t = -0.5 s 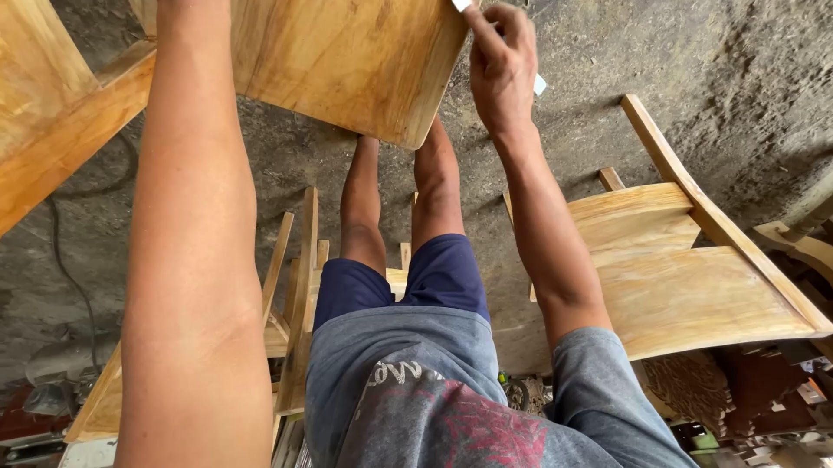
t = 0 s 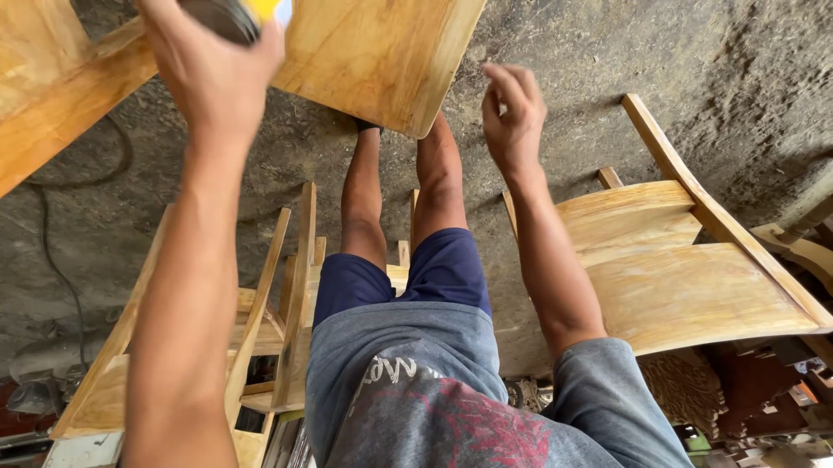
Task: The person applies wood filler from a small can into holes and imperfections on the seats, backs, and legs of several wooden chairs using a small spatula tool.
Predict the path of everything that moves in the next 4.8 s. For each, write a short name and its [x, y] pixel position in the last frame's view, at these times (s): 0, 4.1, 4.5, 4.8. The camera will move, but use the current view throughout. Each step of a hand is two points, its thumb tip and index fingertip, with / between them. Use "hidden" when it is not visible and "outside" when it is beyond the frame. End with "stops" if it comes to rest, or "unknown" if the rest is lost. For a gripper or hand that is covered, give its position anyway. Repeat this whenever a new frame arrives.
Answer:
small knife-like spatula with dark handle: hidden [381, 105] [350, 105] [352, 98]
right hand: [494, 83]/[485, 65] [361, 104]/[346, 106] [346, 105]/[325, 103] [344, 101]/[321, 101]

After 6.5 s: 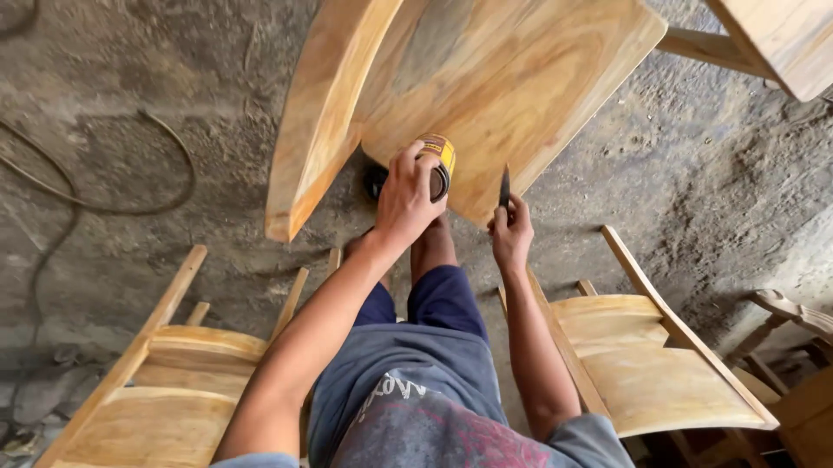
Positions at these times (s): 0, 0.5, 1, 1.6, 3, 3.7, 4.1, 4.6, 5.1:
small yellow can of wood filler: [433, 164] [426, 157] [399, 142] [387, 141] [412, 180] [400, 147] [409, 159] [425, 171] [420, 175]
small knife-like spatula with dark handle: [505, 198] [492, 25] hidden hidden [454, 265] [474, 26] [474, 178] [501, 221] [484, 223]
left hand: [441, 187]/[432, 155] [424, 188]/[439, 152] [412, 191]/[422, 158] [411, 200]/[421, 163] [401, 200]/[427, 180] [416, 175]/[415, 143] [403, 196]/[427, 169] [426, 196]/[436, 167] [421, 199]/[433, 172]
right hand: [500, 203]/[505, 190] [490, 47]/[498, 24] outside [465, 39]/[446, 22] [446, 276]/[454, 267] [463, 62]/[477, 36] [463, 187]/[478, 177] [496, 220]/[508, 219] [490, 220]/[497, 220]

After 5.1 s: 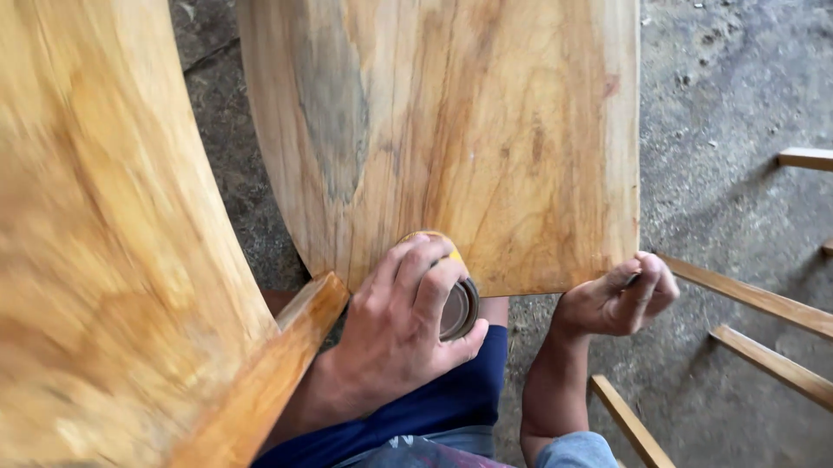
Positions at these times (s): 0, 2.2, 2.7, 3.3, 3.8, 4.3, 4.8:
small yellow can of wood filler: [445, 289] [428, 325] [410, 280] [470, 317] [455, 324] [474, 300] [283, 441]
small knife-like spatula with dark handle: [633, 277] [494, 336] [592, 329] [593, 348] [575, 366] [532, 306] [535, 303]
left hand: [482, 325]/[458, 268] [454, 326]/[432, 325] [406, 311]/[387, 272] [467, 332]/[459, 311] [498, 328]/[460, 298] [510, 321]/[478, 286] outside/[278, 429]
right hand: [637, 265]/[652, 255] [483, 332]/[514, 310] [567, 324]/[615, 308] [569, 332]/[637, 317] [541, 338]/[597, 321] [502, 295]/[525, 275] [495, 314]/[512, 301]

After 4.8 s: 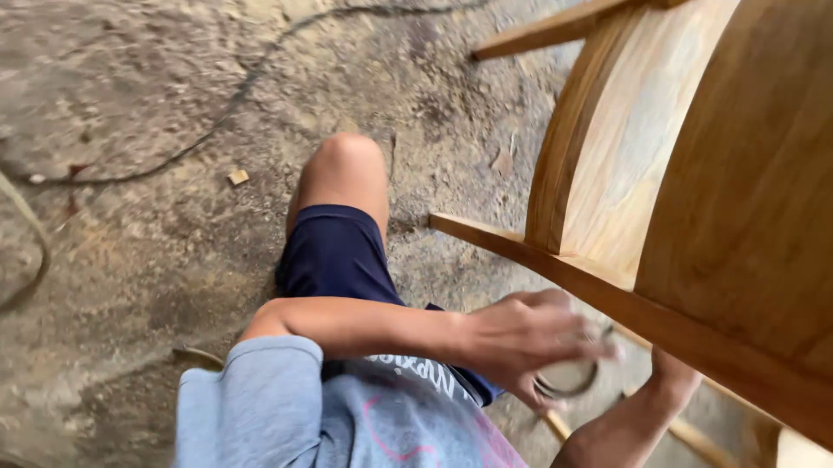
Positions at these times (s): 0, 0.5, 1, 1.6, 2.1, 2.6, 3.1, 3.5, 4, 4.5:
small yellow can of wood filler: [565, 369] [492, 222] [469, 218] [472, 229] [466, 213] [471, 273] [476, 343] [797, 429] outside outside
small knife-like spatula with dark handle: [677, 316] [680, 314] [683, 312] [642, 352] [601, 391] [638, 371] [623, 372] [709, 451] outside outside
left hand: [563, 405]/[619, 350] [494, 256]/[533, 184] [471, 247]/[525, 210] [466, 253]/[514, 196] [453, 235]/[494, 185] [456, 230]/[457, 210] [480, 363]/[473, 311] [795, 465]/[802, 389] outside outside
right hand: [673, 314]/[686, 308] [661, 292]/[693, 285] [650, 302]/[681, 295] [653, 321]/[659, 324] [677, 423]/[677, 415] [645, 341]/[689, 352] [610, 344]/[647, 344] [701, 440]/[713, 425] outside outside

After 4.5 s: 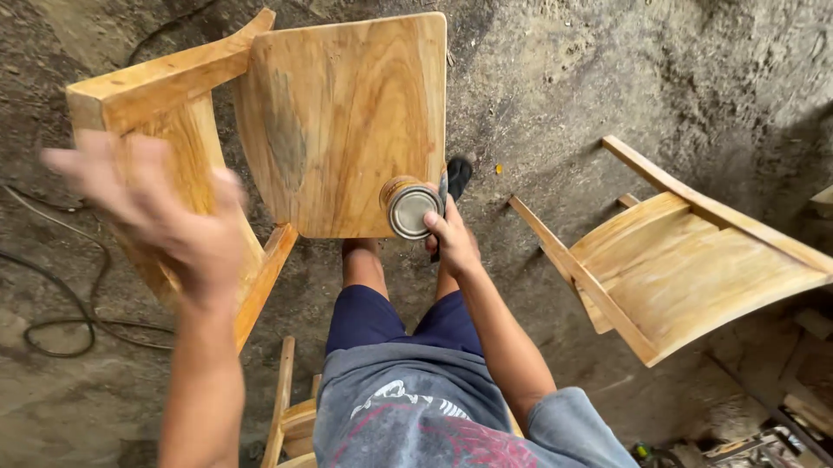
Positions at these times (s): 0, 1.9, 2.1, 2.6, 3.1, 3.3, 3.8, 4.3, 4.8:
small yellow can of wood filler: [411, 208] [359, 98] [388, 95] [431, 105] [423, 142] [370, 173] [304, 189] stops
small knife-like spatula with dark handle: [441, 208] hidden [481, 53] [449, 71] [438, 111] [381, 146] [335, 133] [319, 106] [321, 83]
left hand: [224, 170]/[156, 137] [381, 117]/[333, 93] [416, 118]/[366, 87] [403, 132]/[341, 96] [267, 170]/[189, 165] [385, 196]/[318, 164] [330, 199]/[292, 182] [318, 201]/[285, 170] [323, 201]/[284, 170]
right hand: [427, 213]/[428, 188] outside [461, 80]/[454, 27] [453, 98]/[428, 72] [426, 147]/[424, 108] [378, 181]/[371, 139] [348, 136]/[337, 129] [326, 113]/[316, 98] [327, 76]/[327, 73]

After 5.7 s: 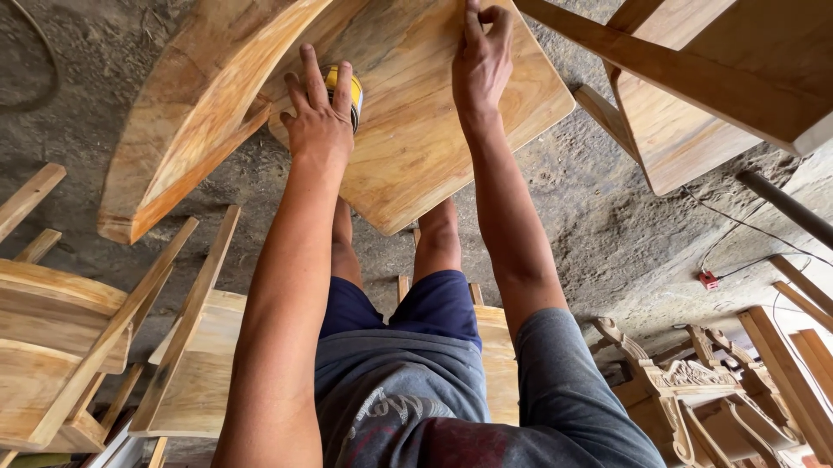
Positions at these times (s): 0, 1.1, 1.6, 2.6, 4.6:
small yellow can of wood filler: [342, 96] [343, 95] [343, 94] [342, 94] [519, 211]
small knife-like spatula with dark handle: [479, 13] hidden hidden [417, 165] [549, 213]
left hand: [342, 126]/[342, 59] [341, 128]/[342, 59] [341, 126]/[342, 60] [337, 116]/[345, 60] [215, 178]/[146, 127]
right hand: [477, 24]/outside [463, 14]/outside [462, 13]/[457, 7] [412, 168]/[419, 144] [535, 222]/[531, 184]

